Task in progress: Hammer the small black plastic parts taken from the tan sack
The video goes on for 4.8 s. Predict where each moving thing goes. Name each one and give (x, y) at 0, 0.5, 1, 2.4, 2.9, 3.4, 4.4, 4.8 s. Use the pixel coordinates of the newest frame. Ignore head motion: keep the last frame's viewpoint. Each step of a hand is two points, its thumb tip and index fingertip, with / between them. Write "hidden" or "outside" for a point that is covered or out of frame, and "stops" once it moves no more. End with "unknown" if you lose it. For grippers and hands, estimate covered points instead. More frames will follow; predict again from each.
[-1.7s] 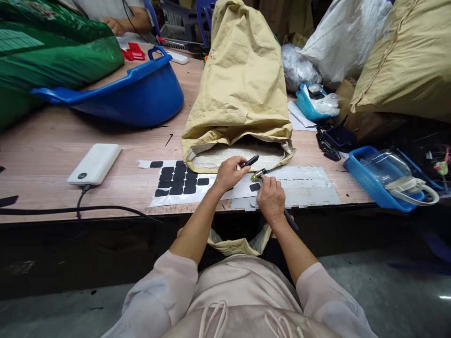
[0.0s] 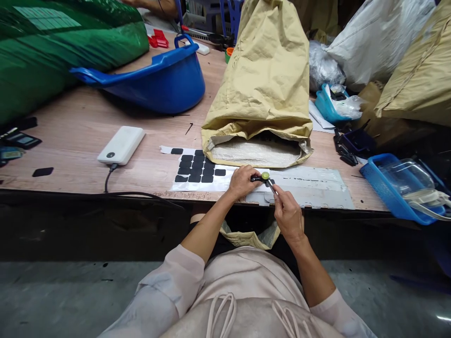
small mallet with yellow tip: (272, 188) (286, 176) stops
black plastic part: (258, 178) (259, 179) (262, 230) hidden hidden hidden hidden hidden
bunch of black plastic parts: hidden hidden hidden hidden hidden (267, 151) (260, 151) (249, 150)
black plastic part: hidden hidden hidden hidden hidden hidden (255, 191) (261, 198)
left hand: (259, 182)/(260, 178) (257, 182)/(259, 178) (261, 232)/(263, 229) unknown
right hand: (276, 195)/(272, 185) (289, 180)/(288, 175) (287, 181)/(287, 175) stops

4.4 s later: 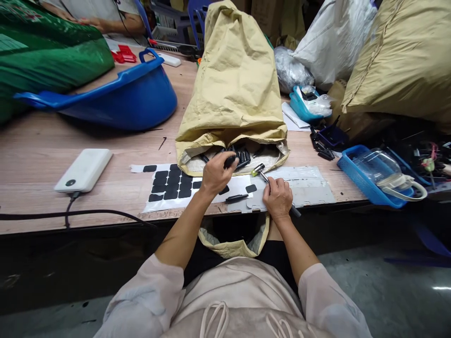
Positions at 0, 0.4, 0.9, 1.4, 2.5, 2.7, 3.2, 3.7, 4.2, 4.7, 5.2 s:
small mallet with yellow tip: (265, 179) (265, 180) (264, 178) (265, 179) (257, 196) (257, 196) (265, 187) (268, 181) (267, 183) (266, 183) (272, 185)
bunch of black plastic parts: (238, 157) (228, 157) stops
black plastic part: (237, 198) (245, 204) (234, 190) (237, 185) (241, 190) (241, 189) (243, 189) (242, 189) hidden hidden hidden
black plastic part: hidden hidden hidden hidden (223, 177) (223, 177) (223, 177) (223, 177) (223, 177) (225, 179) (247, 184)
left hand: (237, 165)/(239, 159) (240, 202)/(247, 197) (238, 190)/(237, 180) (239, 186)/(240, 178) (242, 191)/(243, 188) (242, 192)/(244, 188) (241, 193)/(243, 187) (242, 194)/(242, 190) (249, 237)/(250, 234) (222, 181)/(222, 178) (243, 187)/(243, 184)
right hand: (269, 185)/(268, 178) (269, 185)/(268, 179) (269, 185)/(268, 179) (269, 185)/(268, 179) (261, 203)/(256, 192) (260, 203)/(255, 192) (267, 192)/(265, 184) (270, 188)/(270, 181) stops

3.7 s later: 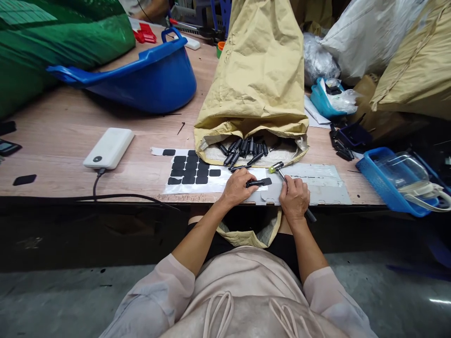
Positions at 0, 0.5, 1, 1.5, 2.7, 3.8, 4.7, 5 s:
black plastic part: (239, 168) (239, 168) (241, 170) (262, 177) (260, 179) hidden hidden hidden
black plastic part: (254, 159) (254, 159) (254, 159) (254, 159) (254, 159) (254, 159) (257, 177) (257, 178)
left hand: (256, 186)/(257, 183) (259, 229)/(261, 226) (238, 172)/(237, 168) (257, 180)/(257, 177) (258, 183)/(258, 177) (250, 230)/(252, 229) (257, 180)/(257, 177) (258, 181)/(258, 177)

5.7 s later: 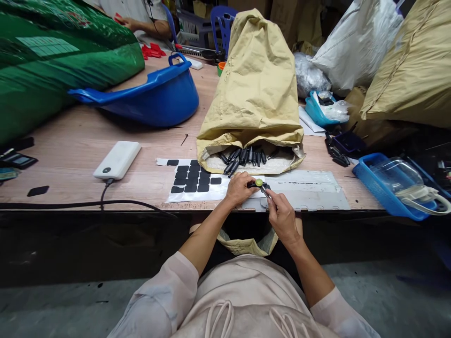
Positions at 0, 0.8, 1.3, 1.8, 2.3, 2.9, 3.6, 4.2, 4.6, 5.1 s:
small mallet with yellow tip: (266, 194) (282, 182) (281, 182) (281, 182) (280, 181) (281, 182) (280, 181) (281, 183) (274, 190) (272, 191)
black plastic part: (253, 184) (266, 224) hidden hidden hidden hidden hidden hidden hidden hidden
black plastic part: hidden hidden hidden hidden (261, 178) (257, 184) stops
left hand: (257, 187)/(257, 184) (262, 225)/(262, 221) (260, 162)/(262, 162) (262, 160)/(266, 161) (261, 183)/(262, 179) (258, 188)/(259, 183) (256, 190)/(258, 186) (256, 186)/(259, 181) (256, 185)/(260, 182) (257, 183)/(260, 183)
right hand: (272, 199)/(266, 189) (286, 187)/(285, 179) (285, 187)/(283, 180) (284, 188)/(282, 180) (284, 187)/(282, 180) (284, 187)/(283, 180) (284, 187)/(283, 180) (284, 188)/(278, 179) (278, 195)/(272, 187) (278, 196)/(272, 186)

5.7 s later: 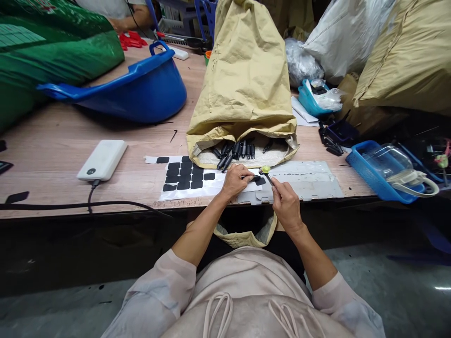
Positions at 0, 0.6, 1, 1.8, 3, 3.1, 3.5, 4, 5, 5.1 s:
small mallet with yellow tip: (271, 182) (285, 181) (284, 180) (269, 184) (277, 173) stops
black plastic part: (252, 177) (249, 177) (249, 177) (252, 177) (262, 193) (267, 216) hidden hidden hidden hidden
black plastic part: hidden hidden hidden (228, 163) (228, 163) (228, 163) (228, 163) (228, 161) (253, 180) (252, 179)
left hand: (251, 176)/(255, 177) (250, 179)/(253, 174) (249, 180)/(252, 176) (252, 181)/(254, 177) (263, 198)/(263, 193) (265, 219)/(266, 212) (255, 217)/(256, 217) (228, 166)/(227, 164) (252, 183)/(251, 179) (253, 183)/(251, 178)
right hand: (274, 188)/(269, 178) (287, 186)/(284, 178) (287, 186)/(284, 178) (273, 190)/(268, 180) (280, 179)/(279, 172) stops

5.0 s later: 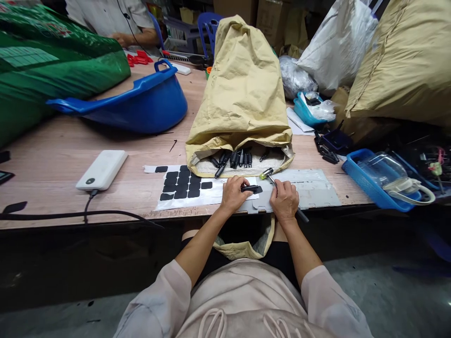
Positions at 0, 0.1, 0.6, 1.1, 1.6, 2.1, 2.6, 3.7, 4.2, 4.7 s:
small mallet with yellow tip: (273, 182) (273, 182) (274, 186) (264, 191) (266, 187) (273, 180) (273, 180) (273, 180) (273, 180) (265, 190)
black plastic part: (250, 188) (249, 187) (250, 186) (250, 186) (251, 185) (248, 179) (257, 221) hidden hidden hidden
black plastic part: (220, 171) (220, 171) (220, 171) (220, 171) (220, 171) (220, 171) (220, 171) (252, 180) (252, 186) (251, 185)
left hand: (249, 191)/(248, 187) (250, 191)/(249, 186) (250, 189)/(250, 185) (250, 190)/(250, 186) (250, 188)/(251, 185) (243, 179)/(247, 187) (256, 225)/(257, 221) (244, 182)/(248, 185) (251, 189)/(250, 184) (250, 189)/(251, 185)
right hand: (276, 188)/(274, 181) (276, 187)/(274, 181) (277, 191)/(273, 183) (269, 196)/(263, 187) (269, 191)/(265, 182) (277, 185)/(275, 178) (276, 185)/(275, 178) (276, 185)/(274, 179) (277, 185)/(275, 178) (268, 196)/(262, 187)

